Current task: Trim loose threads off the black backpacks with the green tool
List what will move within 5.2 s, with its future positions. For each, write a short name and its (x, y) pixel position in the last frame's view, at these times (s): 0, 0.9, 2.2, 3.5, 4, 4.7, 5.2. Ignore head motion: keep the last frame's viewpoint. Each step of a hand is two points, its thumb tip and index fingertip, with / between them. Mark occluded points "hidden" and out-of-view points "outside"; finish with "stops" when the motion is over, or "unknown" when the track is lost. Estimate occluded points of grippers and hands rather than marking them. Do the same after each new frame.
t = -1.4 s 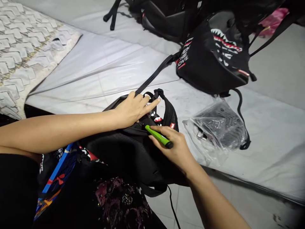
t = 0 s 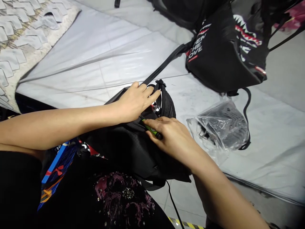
green thread trimming tool: (152, 130) (151, 127) (141, 130) (136, 124) (132, 122) (132, 122) (126, 118)
black shark-print backpack: (136, 141) (134, 140) (142, 146) (140, 146) (141, 144) (145, 143) (142, 142)
left hand: (143, 109)/(161, 91) (144, 108)/(159, 90) (120, 119)/(147, 82) (118, 106)/(142, 87) (116, 113)/(141, 84) (113, 108)/(128, 83) (112, 107)/(130, 83)
right hand: (148, 129)/(143, 126) (147, 127)/(142, 121) (138, 131)/(134, 123) (131, 124)/(128, 115) (127, 121)/(123, 113) (127, 123)/(122, 115) (122, 119)/(117, 112)

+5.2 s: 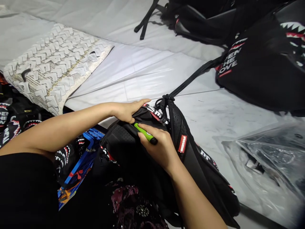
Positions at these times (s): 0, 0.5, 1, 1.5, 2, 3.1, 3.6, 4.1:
green thread trimming tool: (145, 133) (144, 133) (144, 133) (143, 133) (143, 133) (163, 134) hidden hidden
black shark-print backpack: (162, 162) (160, 162) (160, 162) (160, 163) (159, 161) (145, 156) (145, 154) (145, 152)
left hand: (132, 122)/(151, 100) (132, 122)/(150, 100) (132, 122)/(151, 100) (133, 121)/(150, 100) (133, 121)/(149, 100) (138, 116)/(146, 97) unknown
right hand: (141, 134)/(137, 127) (140, 134)/(135, 127) (140, 133)/(136, 125) (140, 134)/(136, 126) (139, 132)/(136, 125) (166, 135)/(158, 129) (261, 164)/(272, 165) (272, 177)/(269, 175)

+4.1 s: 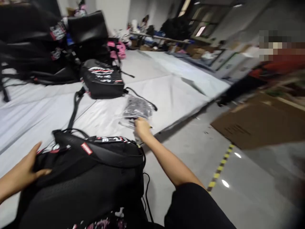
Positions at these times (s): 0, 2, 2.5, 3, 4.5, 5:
green thread trimming tool: hidden (85, 141) (125, 191) (124, 86) hidden hidden
black shark-print backpack: (83, 181) (101, 175) (95, 153) outside hidden hidden
left hand: (52, 162)/(43, 139) (46, 180)/(18, 172) outside/(43, 187) outside unknown
right hand: (132, 125)/(133, 124) (71, 160)/(72, 163) (119, 218)/(105, 195) (112, 85)/(103, 70) unknown

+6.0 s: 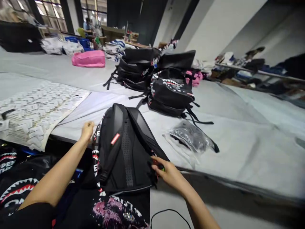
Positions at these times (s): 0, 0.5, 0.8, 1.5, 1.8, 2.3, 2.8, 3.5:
green thread trimming tool: (161, 167) (169, 183) (158, 201) (141, 144) (135, 123) (144, 162) (162, 162) (157, 143)
black shark-print backpack: (125, 149) (125, 146) (125, 150) (131, 140) (113, 141) (123, 141) (124, 144) (121, 138)
left hand: (96, 120)/(96, 118) (120, 108)/(118, 101) (131, 116)/(129, 104) unknown
right hand: (152, 164)/(148, 158) (157, 178)/(161, 187) (147, 183)/(149, 187) (139, 88)/(139, 90) (121, 116)/(122, 113) (139, 164)/(141, 151) (159, 164)/(160, 155) (151, 139)/(152, 140)

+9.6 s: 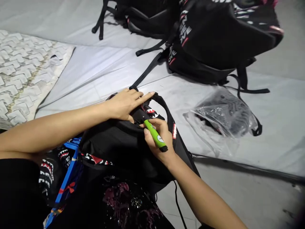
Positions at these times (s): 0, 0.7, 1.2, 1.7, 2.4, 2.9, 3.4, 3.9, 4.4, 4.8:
green thread trimming tool: (155, 135) (149, 128) (147, 129) (146, 128) (132, 124) (130, 124) (129, 124) (125, 124) (126, 125) (122, 123)
black shark-print backpack: (136, 146) (135, 142) (134, 142) (134, 143) (133, 142) (132, 143) (131, 142) (127, 139) stops
left hand: (135, 119)/(153, 92) (134, 116)/(148, 93) (129, 115)/(145, 92) (123, 113)/(138, 90) (117, 115)/(135, 90) (114, 115)/(128, 87) (110, 113)/(126, 89) stops
right hand: (146, 130)/(147, 118) (141, 130)/(139, 123) (143, 128)/(137, 122) (143, 128)/(138, 122) (129, 125)/(125, 119) (127, 126)/(122, 119) (124, 125)/(120, 118) (120, 123)/(118, 119) stops

